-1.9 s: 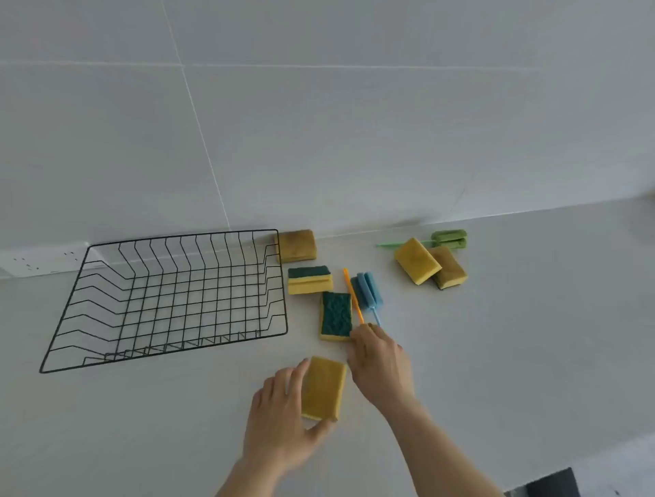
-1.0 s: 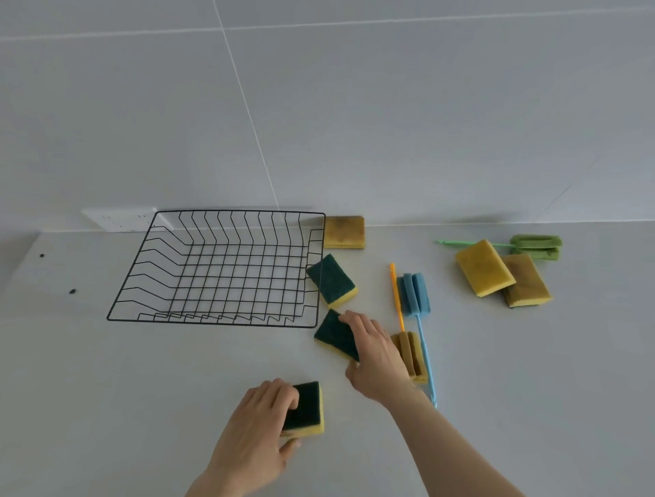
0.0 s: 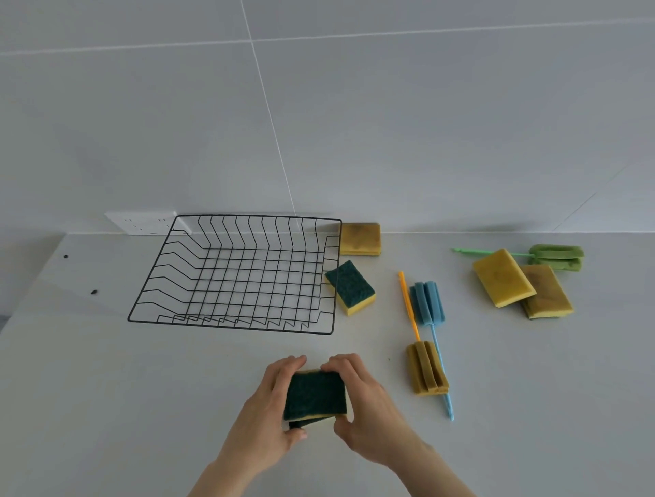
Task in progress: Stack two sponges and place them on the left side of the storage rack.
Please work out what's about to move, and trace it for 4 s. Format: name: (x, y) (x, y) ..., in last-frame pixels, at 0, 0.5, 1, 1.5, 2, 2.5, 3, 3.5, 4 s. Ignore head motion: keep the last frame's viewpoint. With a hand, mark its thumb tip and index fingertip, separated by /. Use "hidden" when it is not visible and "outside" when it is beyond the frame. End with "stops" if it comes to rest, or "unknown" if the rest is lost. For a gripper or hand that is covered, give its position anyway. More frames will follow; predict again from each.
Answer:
yellow and green sponge: (307, 421) (319, 421) (286, 336) (246, 290) (246, 280) (248, 279) (240, 271) (219, 261) (219, 261)
yellow and green sponge: (315, 395) (317, 395) (268, 307) (222, 259) (224, 252) (227, 251) (218, 244) (210, 243) (210, 243)
left hand: (311, 433)/(304, 358) (308, 419)/(314, 362) (243, 331)/(252, 275) (197, 272)/(204, 230) (196, 264)/(201, 226) (194, 264)/(200, 224) (190, 259)/(188, 206) (253, 268)/(251, 226) (431, 292)/(436, 257)
right hand: (333, 412)/(320, 367) (332, 412)/(316, 356) (277, 331)/(266, 270) (225, 272)/(216, 228) (228, 260)/(214, 225) (231, 261)/(218, 227) (219, 262)/(221, 215) (294, 266)/(296, 244) (504, 301)/(516, 282)

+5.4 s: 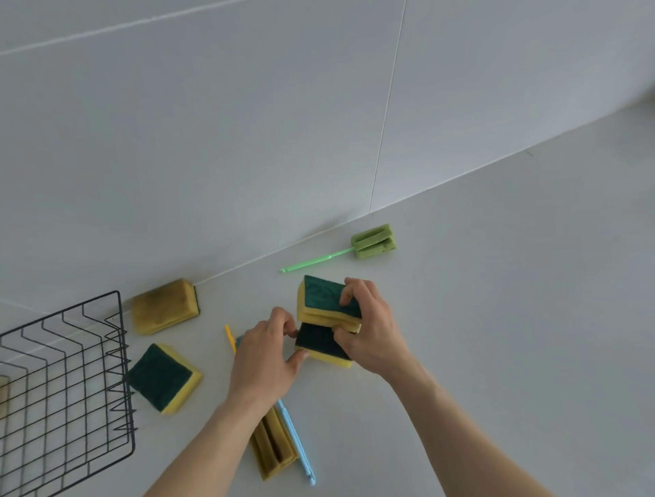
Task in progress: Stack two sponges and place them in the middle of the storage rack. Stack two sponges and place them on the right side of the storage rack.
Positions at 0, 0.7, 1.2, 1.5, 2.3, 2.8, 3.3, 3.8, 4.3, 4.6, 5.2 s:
yellow and green sponge: (322, 345) (319, 347) (328, 367) (335, 371) (79, 420) outside (7, 407) (12, 402) stops
yellow and green sponge: (330, 301) (334, 325) (334, 343) (335, 346) (64, 392) outside outside outside stops
yellow and green sponge: (164, 378) (164, 378) (164, 378) (164, 378) (164, 378) (164, 378) (164, 378) (164, 378) (164, 378) (167, 371) (195, 383)
yellow and green sponge: (165, 306) (165, 306) (165, 306) (165, 306) (165, 306) (165, 306) (165, 306) (165, 306) (165, 306) (165, 306) (206, 334)
left hand: (311, 350)/(293, 330) (325, 359)/(305, 282) (324, 372)/(325, 296) (325, 369)/(329, 314) (66, 436)/(40, 355) outside outside outside (25, 399)/(20, 361) (143, 396)/(141, 367) (180, 407)/(185, 359)
right hand: (341, 333)/(343, 305) (333, 356)/(346, 304) (344, 368)/(340, 316) (347, 379)/(342, 317) (100, 409)/(45, 347) (22, 405)/outside (31, 396)/outside (22, 409)/outside (102, 350)/(98, 335) (170, 332)/(152, 299) (199, 344)/(207, 306)

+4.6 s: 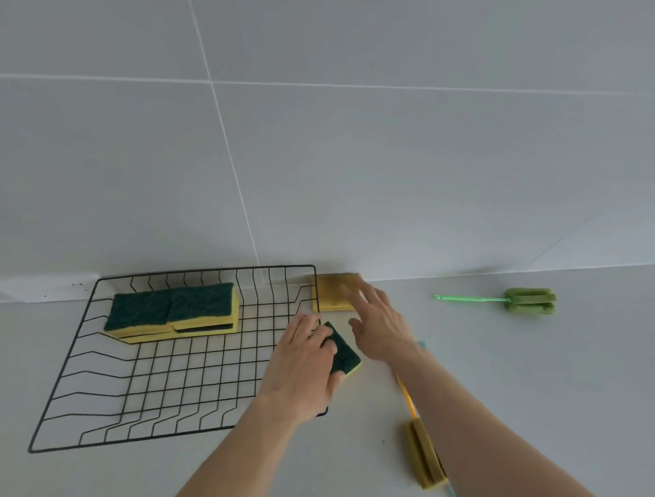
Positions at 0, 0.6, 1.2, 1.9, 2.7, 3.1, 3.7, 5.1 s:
yellow and green sponge: (341, 351) (362, 371) (398, 402) (391, 412) (401, 410) (340, 367) (261, 324) (267, 324)
yellow and green sponge: (336, 292) (360, 329) (391, 364) (392, 383) (399, 383) (340, 336) (263, 301) (262, 304)
left hand: (348, 367)/(335, 340) (352, 389)/(366, 347) (379, 365)/(379, 341) (372, 401)/(391, 345) (390, 406)/(402, 354) (329, 366)/(336, 305) (246, 332)/(220, 270) (250, 330)/(234, 277)
right hand: (354, 318)/(345, 284) (370, 337)/(377, 306) (400, 386)/(402, 354) (397, 412)/(405, 355) (414, 407)/(409, 352) (358, 366)/(347, 307) (286, 322)/(271, 280) (281, 319)/(286, 279)

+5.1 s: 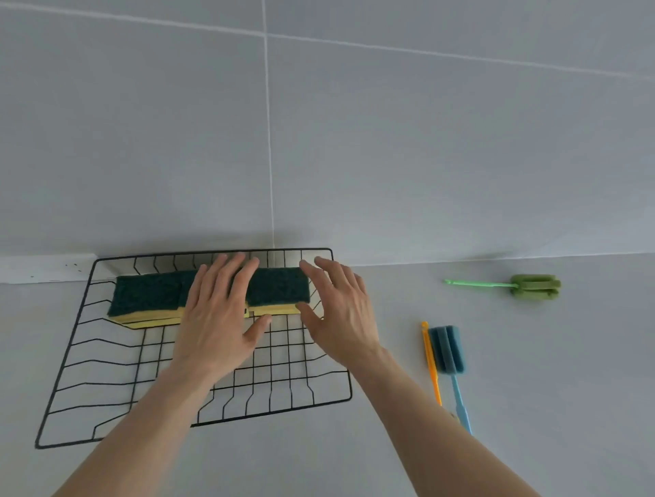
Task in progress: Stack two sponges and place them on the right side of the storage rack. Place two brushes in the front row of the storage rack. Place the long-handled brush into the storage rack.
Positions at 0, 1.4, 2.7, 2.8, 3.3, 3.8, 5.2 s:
blue sponge brush: (453, 375) (439, 383) (437, 403) (416, 383) (184, 366) (179, 361) (207, 354)
orange-handled yellow sponge brush: (437, 395) (445, 432) (480, 428) (462, 408) (225, 381) (213, 376) (218, 378)
left hand: (269, 316)/(251, 261) (422, 435)/(439, 414) (424, 431)/(434, 392) (394, 417)/(410, 375) (136, 418)/(147, 366) (131, 397)/(134, 352) (354, 353)/(357, 331)
right hand: (302, 305)/(307, 264) (454, 419)/(453, 405) (503, 446)/(477, 405) (488, 428)/(461, 389) (247, 389)/(220, 361) (216, 389)/(214, 358) (440, 357)/(438, 337)

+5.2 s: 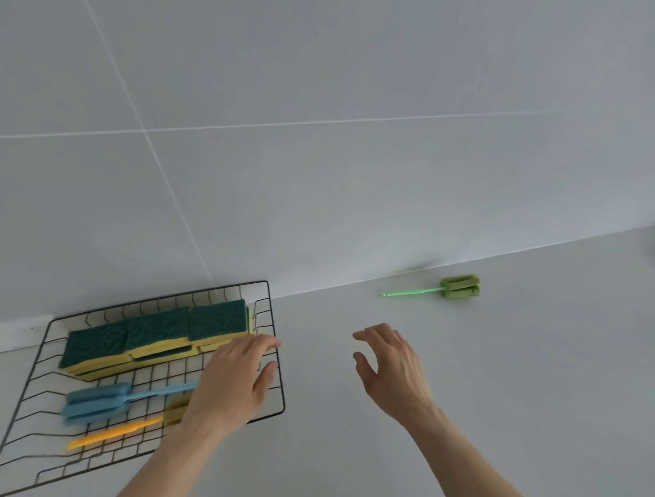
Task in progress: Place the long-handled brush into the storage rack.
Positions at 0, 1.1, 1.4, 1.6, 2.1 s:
green sponge brush: (443, 289) (435, 305) (420, 314) (384, 320) (213, 364)
left hand: (276, 363)/(279, 343) (393, 317)/(397, 308) (369, 328)/(376, 322) (327, 337)/(332, 331) (118, 402)/(116, 398)
right hand: (359, 357)/(356, 339) (462, 310)/(462, 285) (448, 318)/(450, 295) (413, 333)/(413, 299) (247, 376)/(246, 349)

